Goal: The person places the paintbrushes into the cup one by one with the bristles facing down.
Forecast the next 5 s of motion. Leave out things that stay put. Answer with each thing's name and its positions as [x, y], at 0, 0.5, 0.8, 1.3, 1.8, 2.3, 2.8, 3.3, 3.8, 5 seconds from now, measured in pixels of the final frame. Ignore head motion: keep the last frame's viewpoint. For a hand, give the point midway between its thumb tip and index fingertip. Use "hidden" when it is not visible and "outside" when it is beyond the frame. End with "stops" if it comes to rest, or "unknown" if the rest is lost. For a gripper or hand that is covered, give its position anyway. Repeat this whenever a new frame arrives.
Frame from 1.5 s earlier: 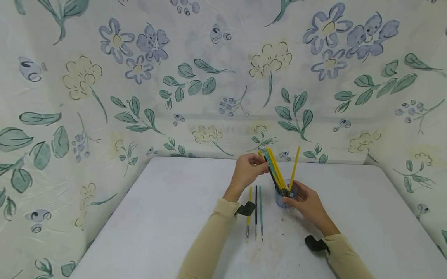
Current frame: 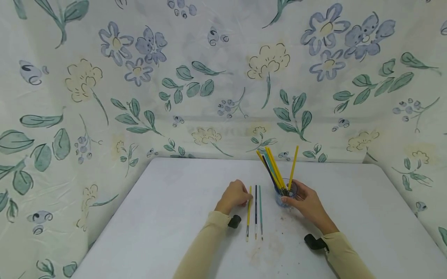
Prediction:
thin yellow paintbrush: [249, 212] [241, 215] [238, 216] [238, 216] [245, 208] [249, 194] [251, 187] [257, 180] [261, 172] [269, 176]
left hand: [237, 196] [234, 200] [232, 202] [227, 198] [229, 188] [230, 178] [230, 172] [234, 166] [239, 160] [251, 165]

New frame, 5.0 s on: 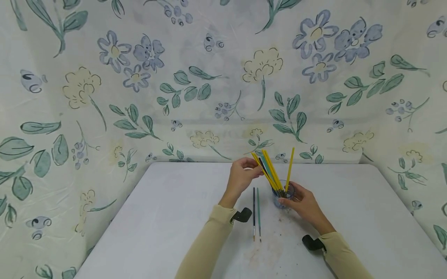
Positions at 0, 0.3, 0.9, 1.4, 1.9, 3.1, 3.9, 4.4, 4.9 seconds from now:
teal paintbrush: [259, 215] [259, 215] [259, 215] [259, 215] [259, 215] [259, 215] [259, 215] [262, 215] [270, 216]
left hand: [249, 165] [249, 166] [244, 173] [235, 184] [232, 196] [241, 206] [244, 207] [242, 207] [238, 209]

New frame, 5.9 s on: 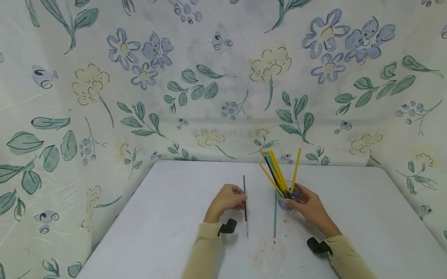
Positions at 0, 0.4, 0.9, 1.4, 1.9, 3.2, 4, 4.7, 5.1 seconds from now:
dark navy paintbrush: [246, 208] [249, 204] [251, 201] [253, 196] [256, 191] [268, 170] [275, 174] [275, 176] [284, 176]
left hand: [233, 196] [235, 192] [237, 189] [238, 185] [240, 182] [254, 165] [262, 166] [262, 171] [260, 173]

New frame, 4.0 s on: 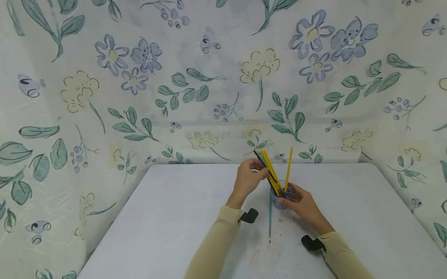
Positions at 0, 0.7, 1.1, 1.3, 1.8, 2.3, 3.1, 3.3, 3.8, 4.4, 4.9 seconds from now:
dark navy paintbrush: [268, 174] [268, 176] [278, 176] stops
teal paintbrush: [270, 215] [270, 215] [270, 215] [270, 215] [270, 215] [270, 215] [268, 214] [268, 215] [253, 212] [248, 209] [247, 194]
left hand: [255, 167] [255, 171] [253, 173] [250, 176] [248, 196] [251, 203] [253, 208] [253, 209] [247, 209] [237, 201] [232, 187]

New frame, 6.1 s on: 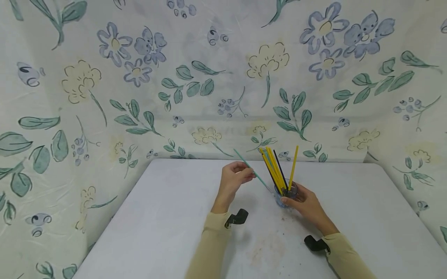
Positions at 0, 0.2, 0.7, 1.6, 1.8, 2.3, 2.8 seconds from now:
teal paintbrush: [254, 172] [255, 171] [259, 169] [269, 172] [270, 173] [271, 179] [269, 182]
left hand: [239, 168] [241, 167] [245, 165] [257, 170] [258, 172] [257, 174] [252, 174]

